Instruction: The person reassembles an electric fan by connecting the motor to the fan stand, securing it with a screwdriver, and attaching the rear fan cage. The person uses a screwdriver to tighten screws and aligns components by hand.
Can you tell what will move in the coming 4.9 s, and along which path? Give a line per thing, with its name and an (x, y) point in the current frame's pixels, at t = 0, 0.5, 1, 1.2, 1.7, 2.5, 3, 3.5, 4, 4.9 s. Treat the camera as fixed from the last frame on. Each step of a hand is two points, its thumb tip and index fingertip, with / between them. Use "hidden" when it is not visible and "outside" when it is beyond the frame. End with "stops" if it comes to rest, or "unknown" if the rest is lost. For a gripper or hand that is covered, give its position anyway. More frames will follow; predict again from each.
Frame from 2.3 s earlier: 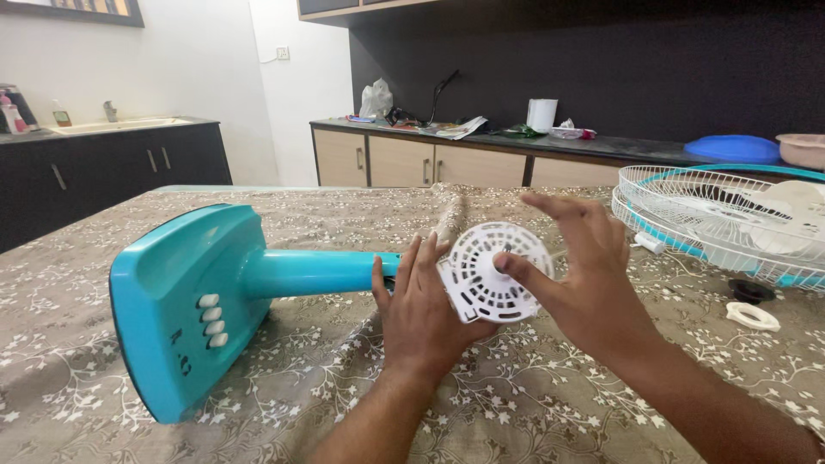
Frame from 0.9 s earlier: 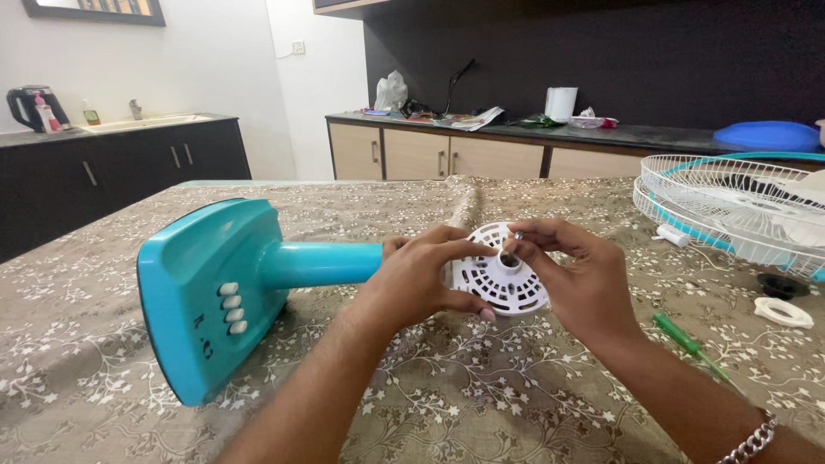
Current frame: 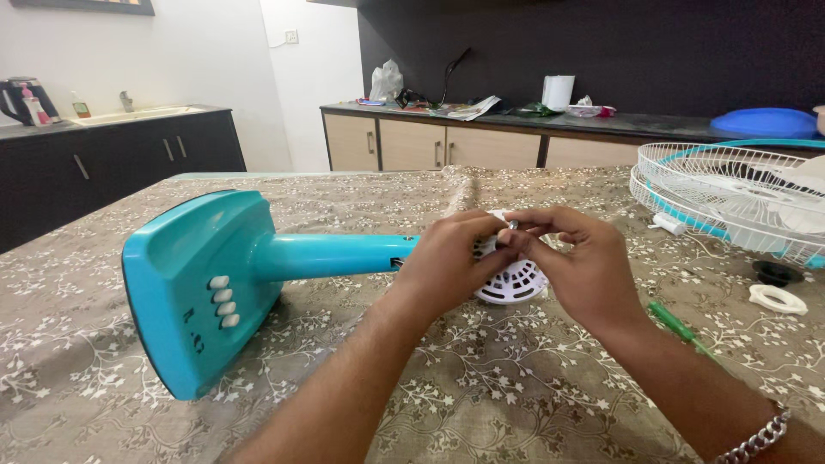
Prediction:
white round slotted motor cover: (505, 262) (509, 260) (518, 256) (520, 258) (524, 254) (525, 259) stops
left hand: (518, 253)/(509, 232) (518, 258)/(507, 240) (525, 249)/(512, 237) (531, 247)/(515, 232) (532, 248)/(510, 236) (534, 250)/(511, 239) (537, 254)/(512, 243) (537, 253)/(513, 244) (539, 254)/(513, 244) (544, 257)/(517, 250)
right hand: (513, 243)/(510, 226) (510, 301)/(541, 211) (503, 306)/(525, 229) (509, 309)/(529, 231) (511, 305)/(535, 233) (506, 307)/(549, 236) (509, 306)/(551, 248) (505, 307)/(548, 249) (500, 312)/(548, 242) (575, 248)/(591, 250)

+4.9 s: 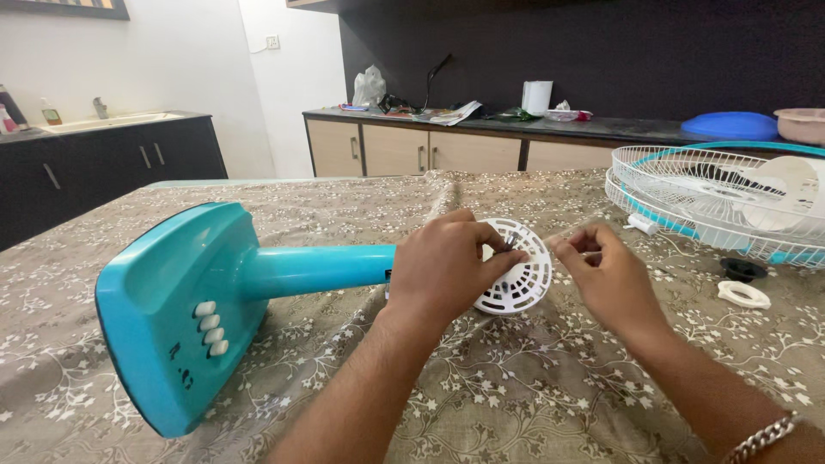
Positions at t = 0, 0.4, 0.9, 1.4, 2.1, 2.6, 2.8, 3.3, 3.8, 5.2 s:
small metal screw: hidden hidden hidden (523, 225) (536, 232) (533, 242) (533, 243) (533, 238) (532, 245) hidden
right hand: (554, 250)/(571, 251) (588, 307)/(604, 304) (583, 275)/(588, 278) (532, 218)/(524, 213) (544, 232)/(538, 230) (544, 244)/(538, 241) (544, 243)/(539, 239) (543, 237)/(541, 232) (542, 250)/(537, 245) (519, 241)/(511, 230)

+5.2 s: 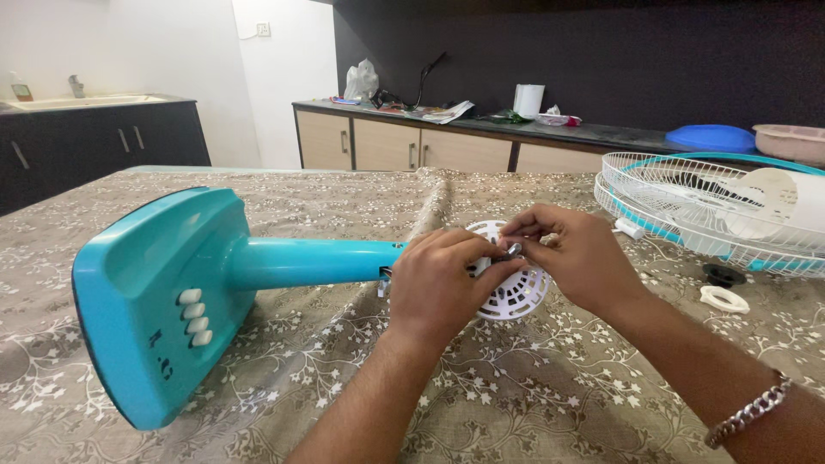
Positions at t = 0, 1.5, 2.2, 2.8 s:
right hand: (516, 241)/(508, 230) (550, 252)/(534, 257) (547, 257)/(546, 263) (542, 260)/(545, 264)

